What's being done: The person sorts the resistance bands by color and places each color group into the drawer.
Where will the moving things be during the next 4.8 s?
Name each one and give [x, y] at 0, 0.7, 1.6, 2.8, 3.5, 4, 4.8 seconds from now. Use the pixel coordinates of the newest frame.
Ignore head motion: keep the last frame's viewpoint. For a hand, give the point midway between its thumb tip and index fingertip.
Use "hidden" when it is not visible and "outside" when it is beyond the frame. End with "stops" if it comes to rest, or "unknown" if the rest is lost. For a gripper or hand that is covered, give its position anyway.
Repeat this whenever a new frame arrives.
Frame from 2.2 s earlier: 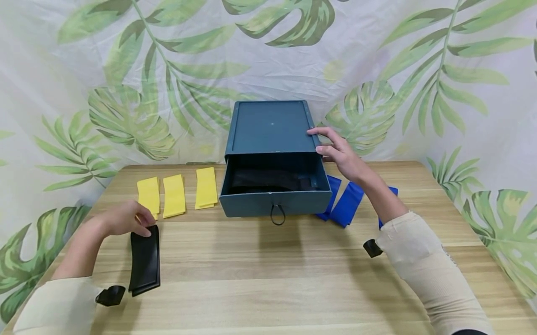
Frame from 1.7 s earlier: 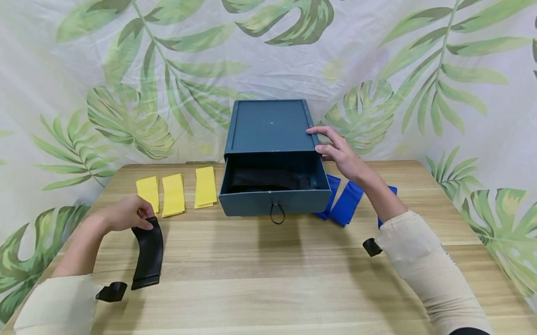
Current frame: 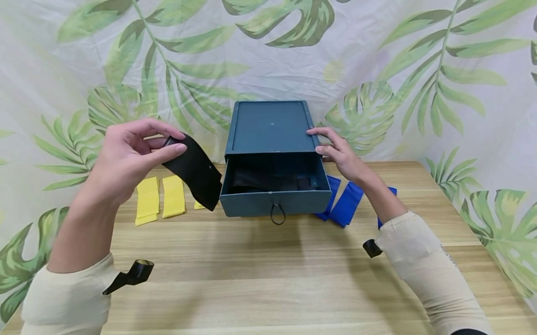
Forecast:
black resistance band: [196, 171] [208, 153] [290, 146] [312, 158] [273, 174] [267, 178] [265, 179]
left hand: [175, 146] [188, 123] [272, 117] [309, 136] [258, 159] [245, 169] [270, 215]

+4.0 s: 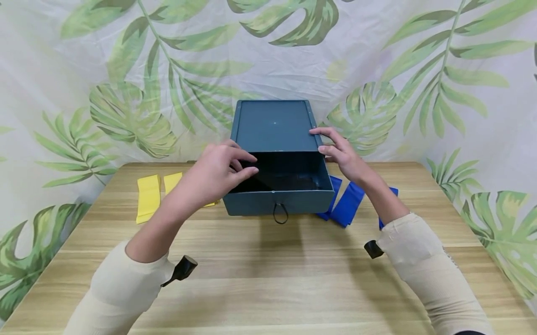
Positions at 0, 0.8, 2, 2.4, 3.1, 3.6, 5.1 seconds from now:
teal top drawer: [279, 197] [279, 194] [278, 164] stops
teal middle drawer: hidden hidden [282, 188] [282, 188] [277, 187] [277, 198] [277, 217]
left hand: [248, 168] [273, 214] [270, 174] [263, 183] [266, 207] [266, 223] [231, 217]

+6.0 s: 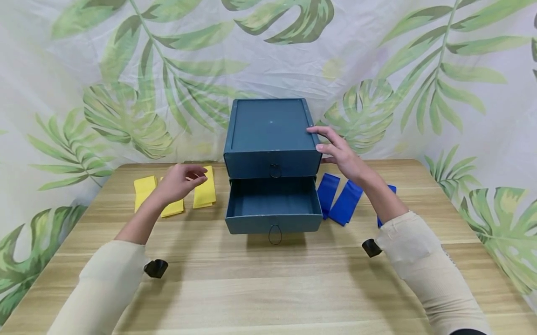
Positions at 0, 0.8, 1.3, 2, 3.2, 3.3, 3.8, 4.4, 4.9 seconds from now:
yellow resistance band: [205, 190] [205, 190] [207, 185] [204, 186] [207, 184] [208, 184] [209, 183] [211, 180] [214, 172]
left hand: [199, 176] [193, 170] [194, 168] [190, 168] [193, 166] [193, 166] [197, 160] [199, 157] [196, 151]

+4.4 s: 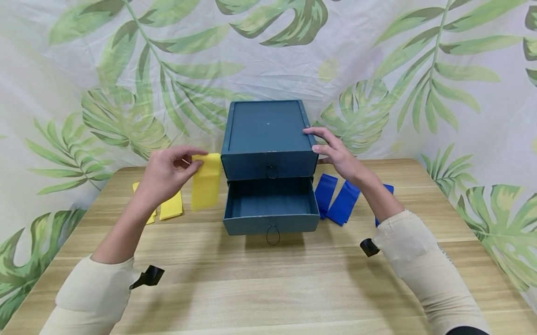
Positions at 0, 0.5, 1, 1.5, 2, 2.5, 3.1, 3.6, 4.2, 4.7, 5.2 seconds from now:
yellow resistance band: [206, 181] [208, 173] [229, 171] [283, 177] [300, 175] [301, 181] [300, 190] [278, 201] [264, 209] stops
left hand: [197, 159] [194, 153] [212, 146] [267, 150] [294, 154] [291, 167] [295, 175] [266, 195] [221, 186] [172, 166] [163, 179]

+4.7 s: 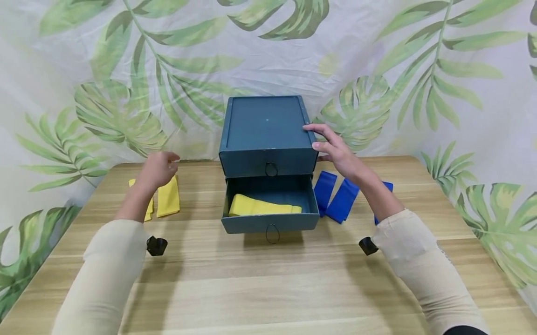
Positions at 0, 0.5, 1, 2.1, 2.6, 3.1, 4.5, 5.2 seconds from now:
yellow resistance band: [168, 196] [169, 194] [182, 182] [200, 162] [233, 172] [277, 184] [269, 201] [268, 204]
left hand: [169, 163] [160, 177] [167, 163] [184, 142] [221, 150] [268, 166] [258, 192] [248, 197]

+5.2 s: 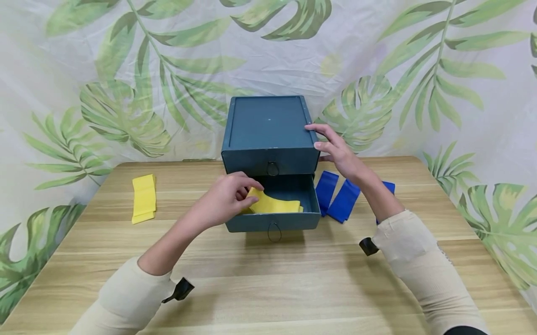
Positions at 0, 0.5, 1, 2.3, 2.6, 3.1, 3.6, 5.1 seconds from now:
yellow resistance band: [144, 198] [144, 198] [144, 198] [144, 198] [147, 196] [147, 198] [147, 201] [159, 189]
left hand: [250, 196] [245, 198] [226, 181] [142, 173] [137, 178] [139, 178] [138, 180] [151, 167]

